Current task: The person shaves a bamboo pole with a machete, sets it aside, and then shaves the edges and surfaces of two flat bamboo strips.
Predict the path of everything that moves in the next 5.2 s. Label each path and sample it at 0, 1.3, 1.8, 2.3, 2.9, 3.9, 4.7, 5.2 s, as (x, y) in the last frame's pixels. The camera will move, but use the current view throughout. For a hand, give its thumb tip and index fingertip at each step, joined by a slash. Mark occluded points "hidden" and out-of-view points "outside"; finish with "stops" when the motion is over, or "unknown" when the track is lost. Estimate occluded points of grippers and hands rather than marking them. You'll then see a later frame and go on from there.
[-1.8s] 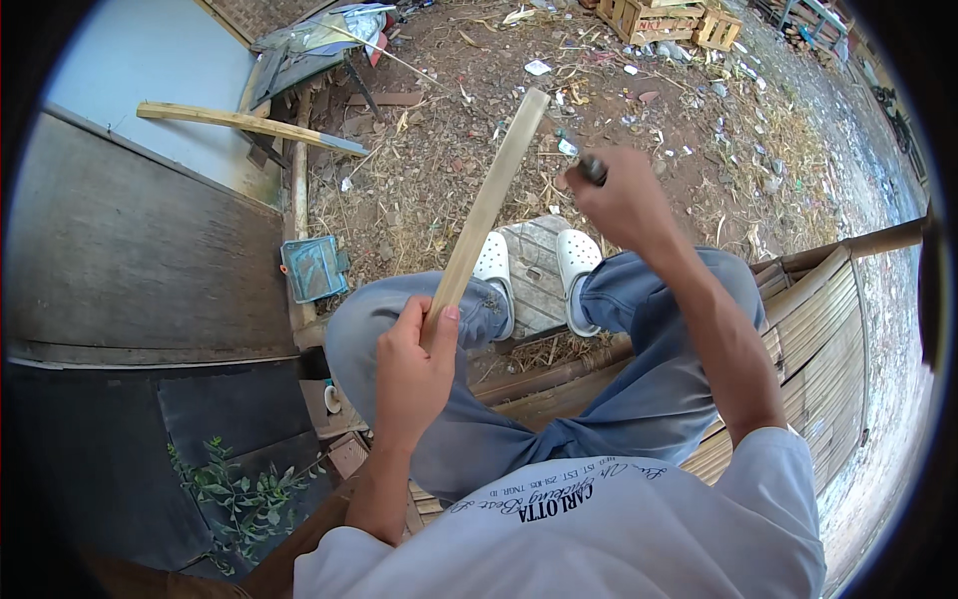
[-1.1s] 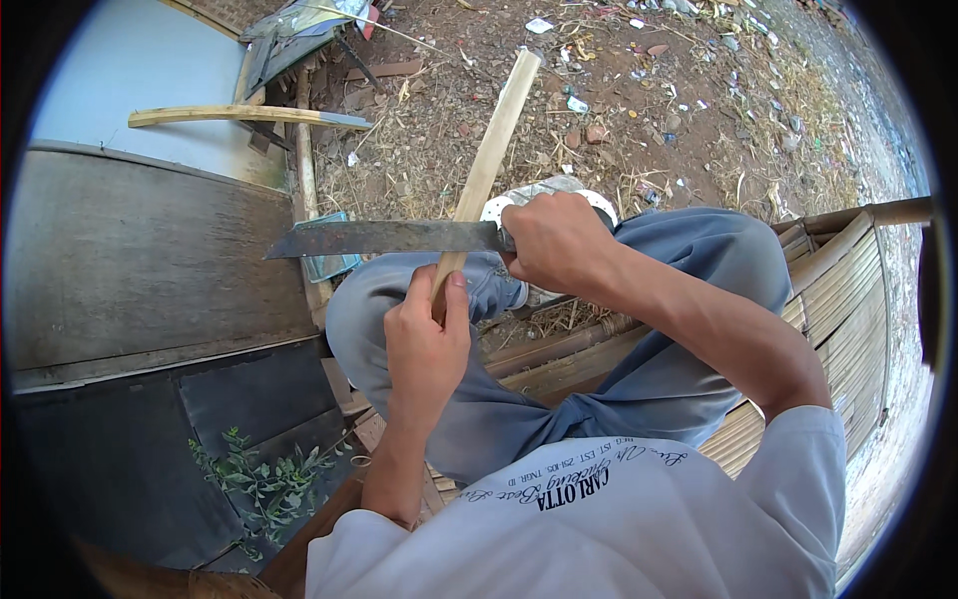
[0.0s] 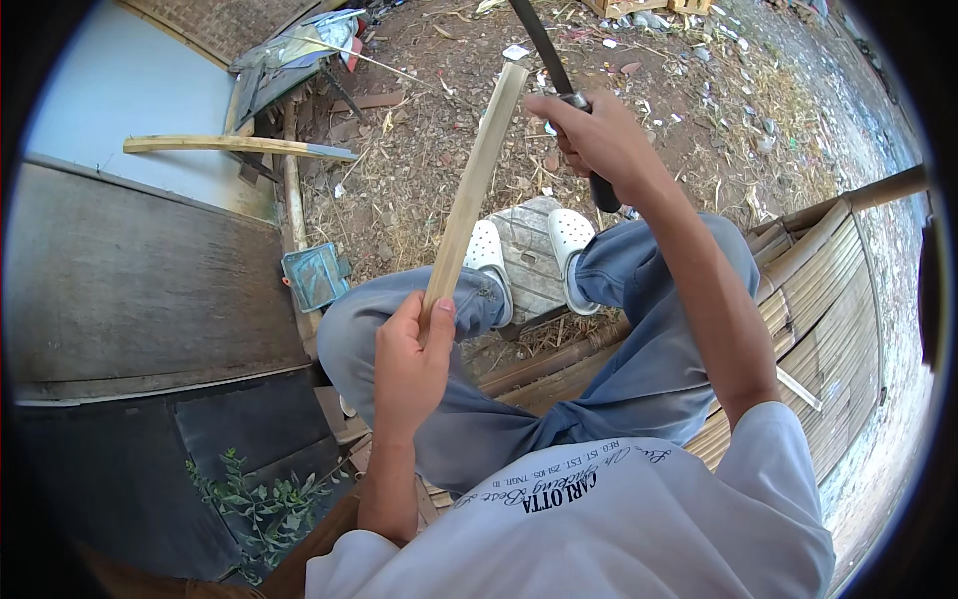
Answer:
flat bamboo strip: (472, 195) (487, 215) (471, 206) (515, 235) (483, 203) (464, 231) (459, 229) (436, 183)
machete with black handle: (557, 75) (455, 205) (430, 267) (558, 76) (421, 284) (619, 50) (457, 139) (550, 83)
left hand: (446, 295)/(449, 314) (497, 277)/(498, 296) (494, 282)/(483, 278) (499, 345)/(480, 368) (474, 303)/(466, 303) (435, 413)/(432, 432) (467, 354)/(472, 385) (459, 288)/(473, 313)
right hand: (535, 102)/(555, 130) (536, 241)/(544, 237) (519, 281)/(524, 264) (565, 133)/(581, 144) (508, 288)/(516, 273) (613, 81)/(629, 94) (535, 176)/(545, 170) (532, 128)/(552, 157)

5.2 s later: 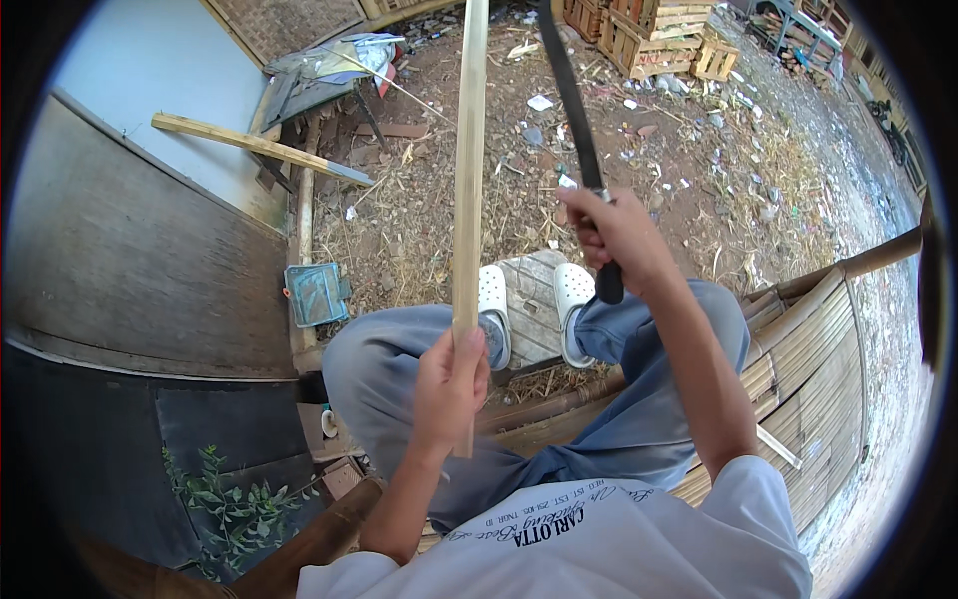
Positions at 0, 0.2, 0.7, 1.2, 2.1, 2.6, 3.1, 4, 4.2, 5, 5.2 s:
flat bamboo strip: (467, 225) (417, 176) (337, 233) (437, 245) (444, 262) (440, 285) (462, 285) (460, 289) (494, 266) (492, 222) (481, 216)
machete with black handle: (584, 147) (544, 168) (559, 165) (608, 137) (437, 259) (536, 134) (429, 266) (578, 153) (654, 120) (435, 269) (430, 276)
left hand: (475, 325)/(485, 351) (469, 268)/(487, 286) (370, 219)/(399, 200) (437, 248)/(411, 235) (446, 294)/(430, 309) (438, 308)/(429, 341) (475, 294)/(453, 316) (466, 302)/(460, 329) (467, 319)/(457, 339) (474, 289)/(463, 298) (463, 292)/(455, 303)
right hand: (563, 186)/(576, 215) (521, 207)/(512, 230) (534, 199)/(527, 215) (585, 176)/(588, 185) (508, 259)/(523, 252) (556, 189)/(568, 205) (499, 290)/(514, 283) (549, 169)/(564, 192) (605, 133)/(614, 148) (506, 290)/(520, 280) (501, 283)/(512, 268)

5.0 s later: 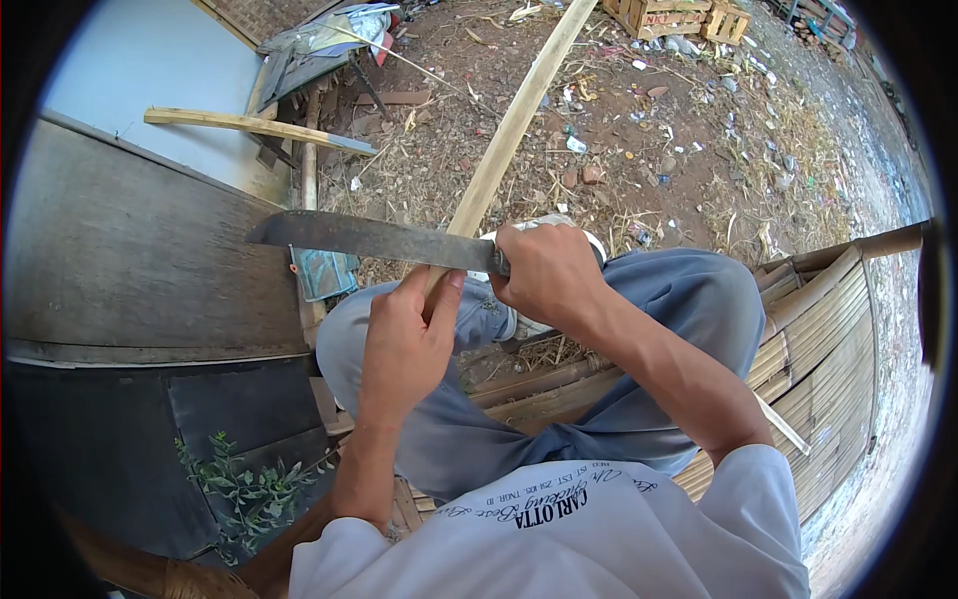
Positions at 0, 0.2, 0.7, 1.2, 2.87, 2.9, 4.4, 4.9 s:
flat bamboo strip: (479, 195) (467, 189) (490, 252) (497, 220) (464, 230) (462, 223) (482, 262) (510, 298)
machete with black handle: (424, 246) (420, 253) (629, 77) (442, 263) (431, 304) (434, 297) (475, 185) (556, 93)
left hand: (461, 269)/(452, 278) (449, 273)/(444, 283) (458, 369)/(456, 389) (486, 285)/(481, 292) (460, 315)/(457, 325) (455, 321)/(453, 333) (482, 274)/(488, 301) (480, 368)/(473, 388)
right hand: (500, 265)/(515, 254) (496, 258)/(507, 242) (619, 99)/(630, 117) (512, 291)/(528, 282) (514, 280)/(519, 266) (517, 267)/(523, 255) (532, 236)/(544, 229) (589, 160)/(598, 168)

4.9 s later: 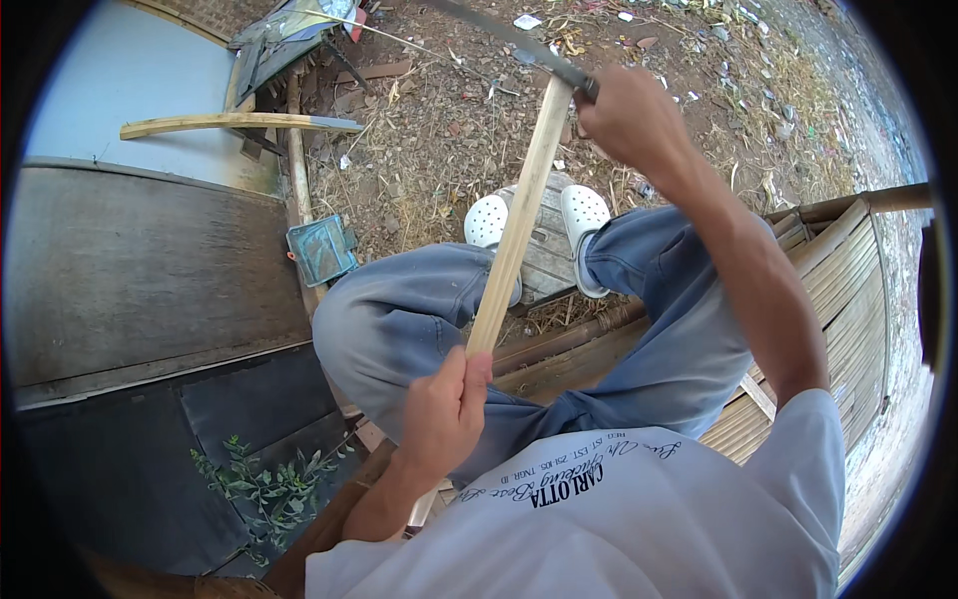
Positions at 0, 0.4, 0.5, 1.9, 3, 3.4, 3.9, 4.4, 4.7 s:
flat bamboo strip: (504, 270) (473, 261) (472, 255) (461, 188) (484, 209) (492, 235) (490, 248) (490, 256) (491, 256)
machete with black handle: (531, 48) (553, 133) (470, 125) (588, 60) (512, 164) (495, 182) (480, 247) (461, 257) (505, 250)
left hand: (480, 347)/(475, 368) (463, 294)/(477, 308) (464, 282)/(479, 300) (464, 228)/(485, 262) (459, 218)/(445, 170) (469, 225)/(463, 199) (409, 245)/(433, 244) (408, 267)/(423, 274) (425, 273)/(439, 278)
right hand: (574, 115)/(585, 122) (540, 153)/(566, 168) (532, 176)/(553, 183) (562, 74)/(571, 105) (501, 202)/(503, 224) (499, 217)/(506, 238) (495, 300)/(503, 317) (483, 309)/(491, 323) (498, 290)/(509, 305)

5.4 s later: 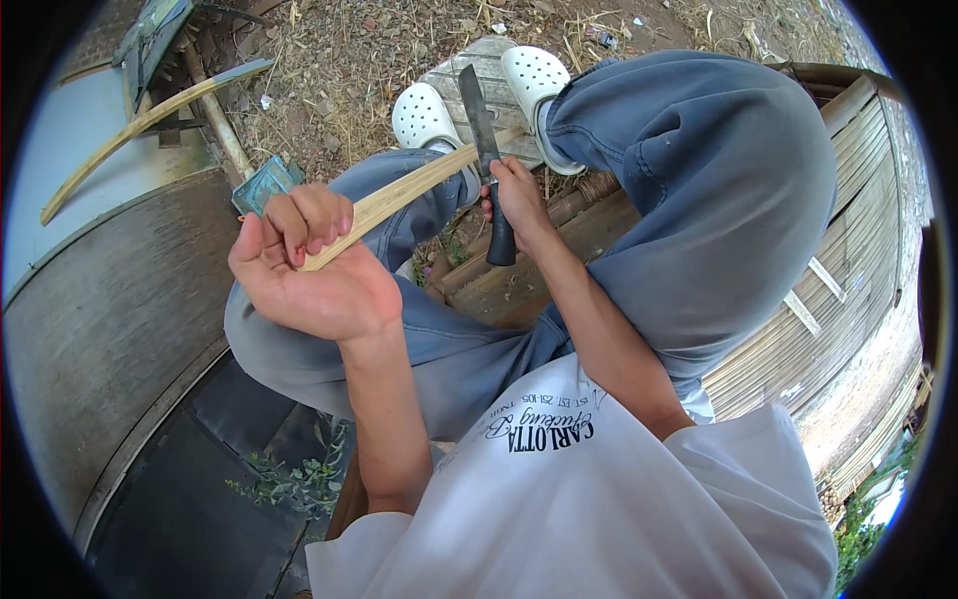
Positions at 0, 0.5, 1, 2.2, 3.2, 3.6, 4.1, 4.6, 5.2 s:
flat bamboo strip: (401, 192) (411, 197) (399, 214) (401, 210) (405, 215) (398, 211) (401, 212) (403, 212) (423, 204)
machete with black handle: (488, 157) (478, 167) (465, 167) (423, 160) (463, 184) (382, 180) (457, 185) (449, 189) (490, 164)
left hand: (255, 220)/(294, 256) (273, 236)/(309, 280) (267, 255)/(304, 289) (266, 237)/(320, 274) (275, 258)/(322, 286) (266, 255)/(316, 285) (282, 257)/(324, 288) (281, 252)/(319, 291) (279, 250)/(321, 286)
right hand: (495, 157)/(490, 172) (477, 162)/(474, 193) (464, 162)/(470, 191) (428, 237)/(442, 237) (451, 216)/(464, 212) (427, 242)/(441, 239) (460, 204)/(471, 207) (449, 210)/(461, 214) (493, 191)/(500, 191)

